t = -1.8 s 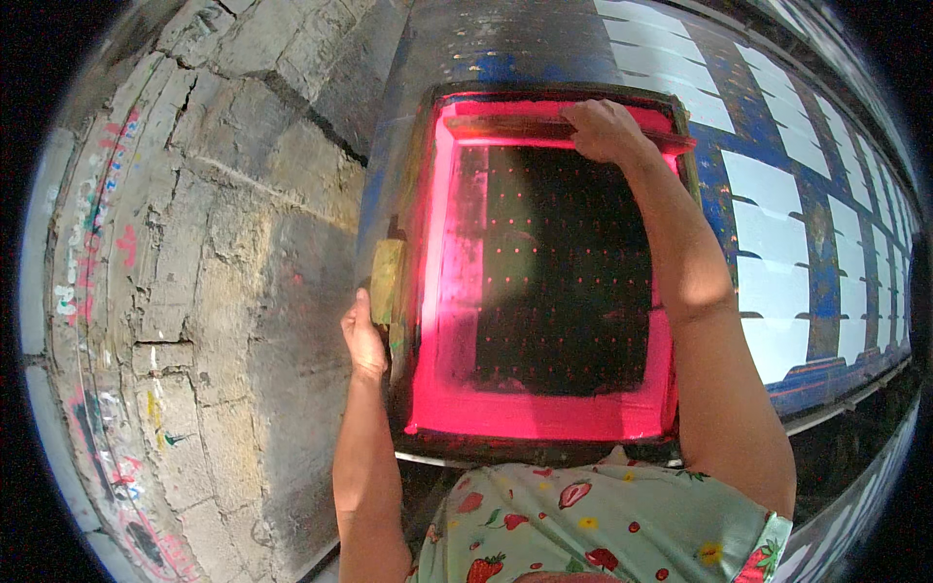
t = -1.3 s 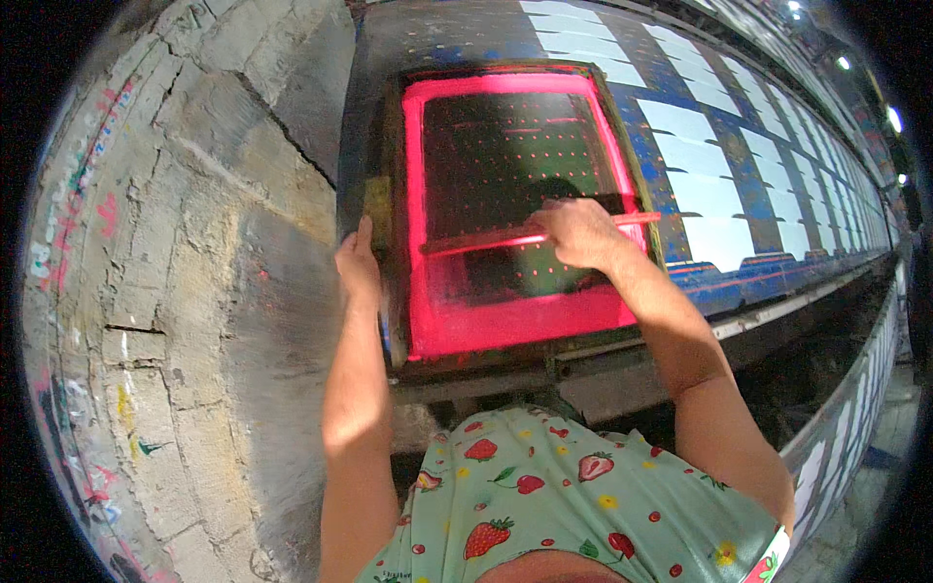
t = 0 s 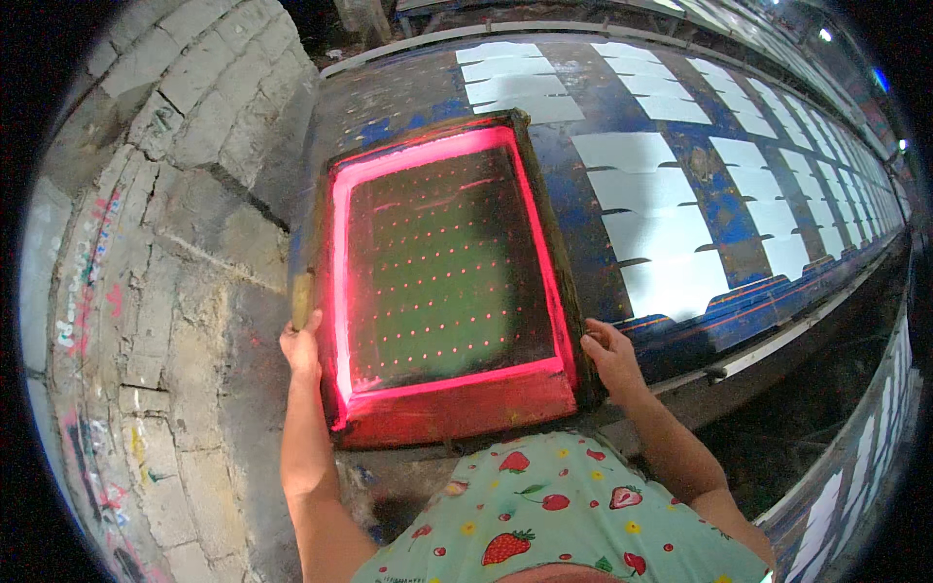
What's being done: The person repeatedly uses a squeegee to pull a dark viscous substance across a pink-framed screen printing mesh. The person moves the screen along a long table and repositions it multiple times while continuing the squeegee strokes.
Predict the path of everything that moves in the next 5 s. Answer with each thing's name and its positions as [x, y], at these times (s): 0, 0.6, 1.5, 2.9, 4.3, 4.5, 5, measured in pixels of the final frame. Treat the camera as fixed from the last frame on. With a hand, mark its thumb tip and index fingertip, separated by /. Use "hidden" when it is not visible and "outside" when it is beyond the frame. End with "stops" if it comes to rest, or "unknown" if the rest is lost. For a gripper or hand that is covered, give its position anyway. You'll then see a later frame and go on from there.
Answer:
pink-edged screen printing frame: [440, 271] [450, 262] [640, 225] [656, 235] [638, 226] [638, 228] [645, 232]
red ink-stained squeegee: [459, 408] [462, 413] [671, 356] [701, 339] [619, 126] [618, 120] [652, 186]
left hand: [317, 311]/[310, 310] [313, 310]/[306, 305] [537, 261]/[517, 260] [550, 250]/[530, 250] [545, 268]/[521, 270] [543, 268]/[522, 269] [536, 258]/[522, 263]
right hand: [583, 338]/[587, 321] [594, 334]/[591, 324] [742, 289]/[741, 277] [711, 344]/[696, 330] [624, 125]/[611, 120] [624, 123]/[612, 119] [660, 188]/[648, 182]

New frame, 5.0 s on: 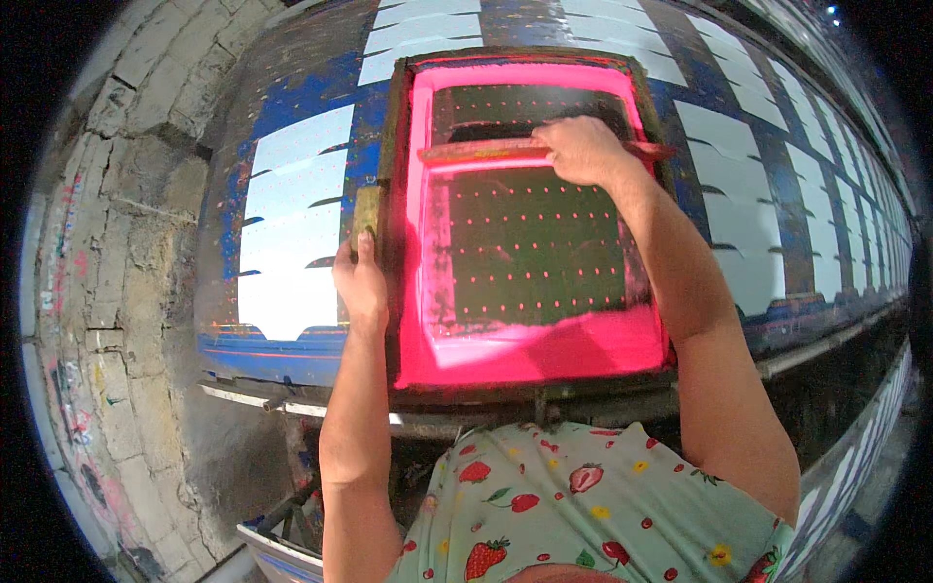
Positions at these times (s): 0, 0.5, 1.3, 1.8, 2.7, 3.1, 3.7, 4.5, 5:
pink-edged screen printing frame: [528, 208] [535, 219] [557, 221] [544, 213] [688, 204] [734, 219] [720, 223] [738, 235] [737, 229]
red ink-stained squeegee: [548, 150] [555, 341] [548, 362] [551, 376] [688, 348] [735, 345] [759, 346] [756, 332] [754, 314]
left hand: [361, 233]/[361, 234] [377, 215]/[360, 214] [370, 227]/[355, 230] [373, 239]/[360, 234] [531, 206]/[512, 199] [632, 224]/[610, 217] [651, 226]/[624, 218] [651, 212]/[625, 200] [653, 217]/[627, 205]
right hand: [557, 154]/[545, 145] [563, 346]/[550, 326] [674, 338]/[681, 318] [666, 336]/[662, 323] [764, 310]/[760, 298] [786, 310]/[782, 301] [779, 353]/[783, 330] [768, 340]/[761, 329] [762, 318]/[754, 299]

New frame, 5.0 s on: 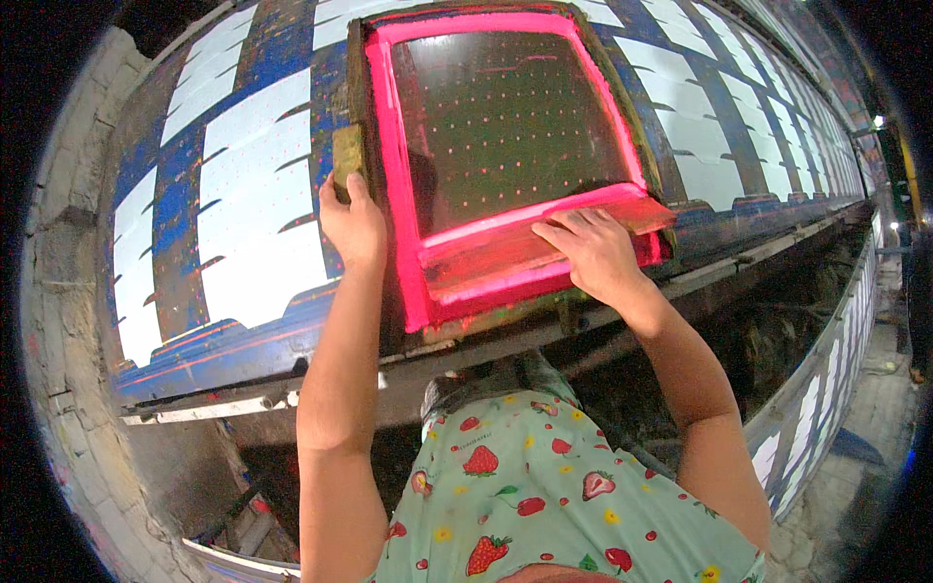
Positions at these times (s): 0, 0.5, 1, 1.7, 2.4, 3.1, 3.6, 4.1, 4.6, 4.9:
pink-edged screen printing frame: [503, 146] [502, 139] [497, 134] [496, 138] [508, 145] [498, 149] [515, 137] [533, 132] [634, 119] [675, 128]
red ink-stained squeegee: [551, 245] [501, 73] [483, 18] [492, 33] [552, 257] [575, 284] [547, 291] [562, 290] [668, 246] [706, 245]
left hand: [353, 174]/[335, 172] [346, 188]/[328, 187] [345, 197]/[332, 195] [344, 198]/[331, 193] [368, 170]/[338, 171] [354, 178]/[338, 181] [352, 187]/[334, 193] [348, 184]/[332, 190] [500, 132]/[475, 132] [594, 140]/[573, 140]
right hand: [571, 248]/[542, 225] [508, 81]/[488, 65] [490, 21]/[474, 14] [497, 35]/[483, 31] [564, 264]/[543, 247] [614, 284]/[612, 254] [648, 229]/[644, 209] [671, 218]/[665, 205] [723, 197]/[717, 185] [742, 203]/[738, 193]

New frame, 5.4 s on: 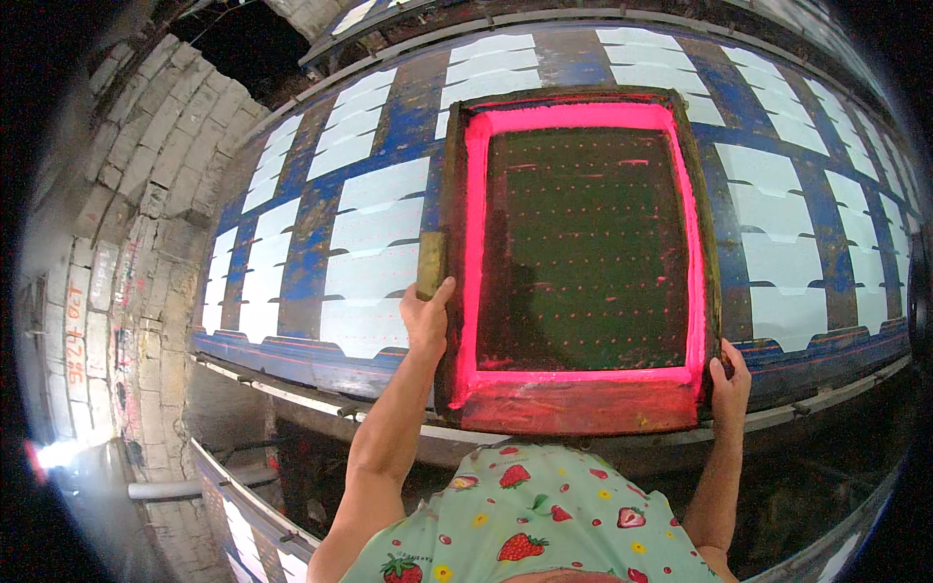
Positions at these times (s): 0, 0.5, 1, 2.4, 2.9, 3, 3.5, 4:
pink-edged screen printing frame: [580, 255] [575, 259] [558, 267] [574, 244] [575, 255] [576, 255] [581, 273] [589, 269]
red ink-stained squeegee: [582, 405] [582, 398] [597, 395] [583, 129] [586, 150] [588, 174] [598, 348] [588, 409]
left hand: [452, 281]/[440, 278] [462, 274]/[450, 275] [452, 265]/[442, 259] [428, 287]/[427, 282] [429, 283]/[428, 280] [430, 281]/[430, 276] [442, 267]/[435, 258] [460, 266]/[443, 260]
right hand: [712, 359]/[721, 339] [616, 415]/[602, 396] [616, 405]/[601, 382] [588, 127]/[576, 118] [593, 153]/[587, 144] [596, 178]/[590, 170] [603, 355]/[595, 339] [565, 430]/[578, 398]

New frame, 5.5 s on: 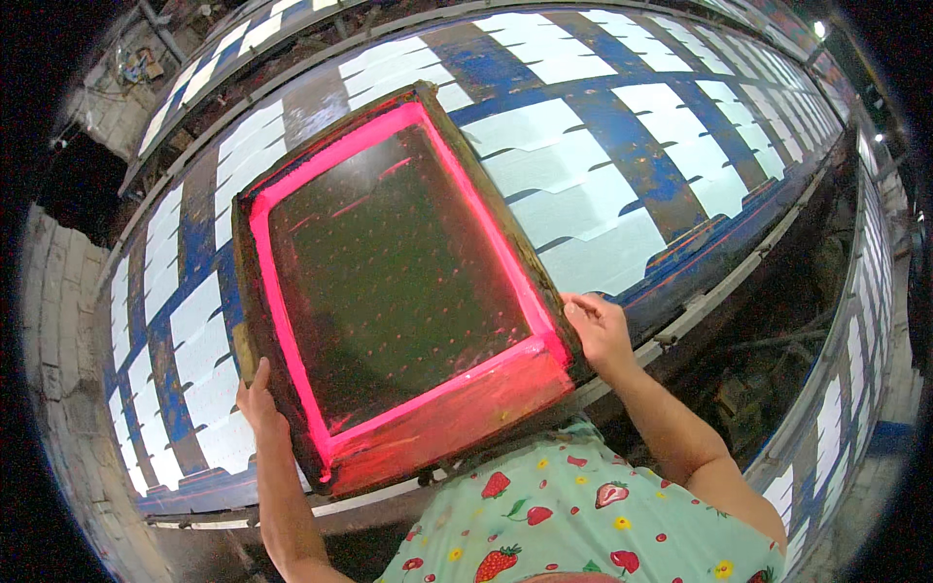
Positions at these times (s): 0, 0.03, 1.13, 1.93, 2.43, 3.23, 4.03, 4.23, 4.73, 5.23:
pink-edged screen printing frame: [397, 284] [405, 275] [583, 197] [573, 202] [569, 200] [555, 197] [568, 210] [571, 207] [571, 213] [590, 201]
red ink-stained squeegee: [455, 423] [464, 413] [639, 315] [645, 297] [603, 236] [511, 93] [589, 208] [619, 258] [645, 313] [632, 317]
left hand: [263, 360]/[258, 354] [269, 354]/[263, 348] [460, 267]/[440, 268] [465, 249]/[432, 249] [464, 256]/[433, 253] [460, 275]/[434, 270] [456, 258]/[427, 256] [458, 253]/[429, 252] [463, 249]/[431, 256] [443, 266]/[422, 274]
right hand: [566, 307]/[560, 297] [573, 299]/[568, 289] [692, 255]/[691, 232] [660, 296]/[641, 289] [613, 240]/[594, 226] [516, 94]/[500, 88] [597, 206]/[587, 201] [626, 262]/[614, 253] [637, 342]/[633, 306] [702, 242]/[701, 239]

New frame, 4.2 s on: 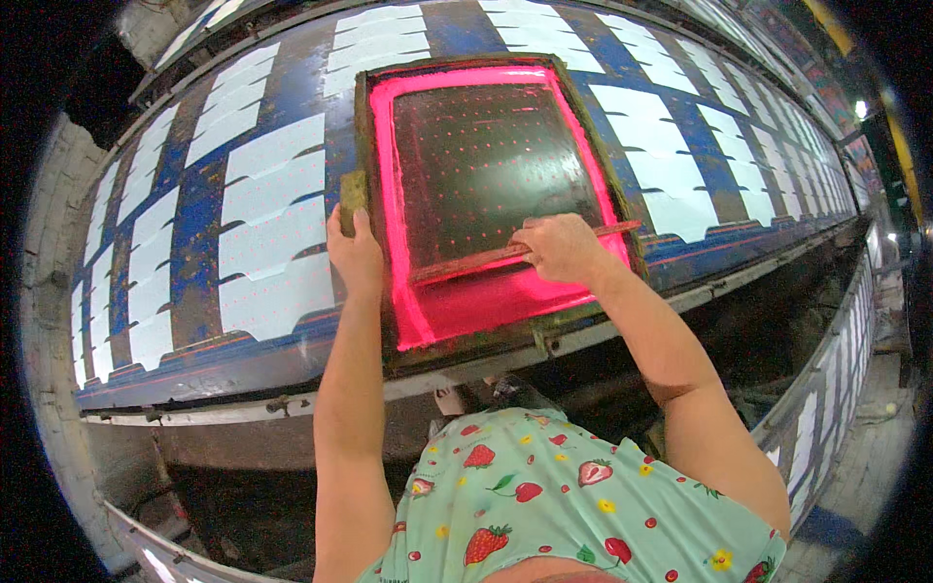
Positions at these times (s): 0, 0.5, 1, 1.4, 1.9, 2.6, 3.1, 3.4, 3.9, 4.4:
pink-edged screen printing frame: [490, 189] [495, 198] [512, 187] [500, 187] [516, 178] [640, 165] [666, 170] [649, 178] [665, 165] [670, 163]
red ink-stained squeegee: [526, 251] [535, 314] [528, 318] [527, 327] [540, 322] [669, 277] [693, 273] [706, 265] [701, 249] [695, 243]
left hand: [359, 210]/[339, 205] [368, 208]/[342, 210] [350, 222]/[334, 226] [354, 227]/[340, 227] [354, 221]/[340, 219] [546, 177]/[524, 173] [588, 182]/[571, 177] [584, 185]/[567, 186] [592, 173]/[568, 170] [595, 175]/[571, 162]
right hand: [532, 257]/[522, 244] [518, 342]/[523, 303] [636, 259]/[635, 255] [627, 262]/[618, 259] [648, 247]/[638, 242] [714, 231]/[706, 230] [732, 237]/[726, 233] [727, 273]/[723, 252] [711, 253]/[699, 245] [706, 247]/[694, 232]

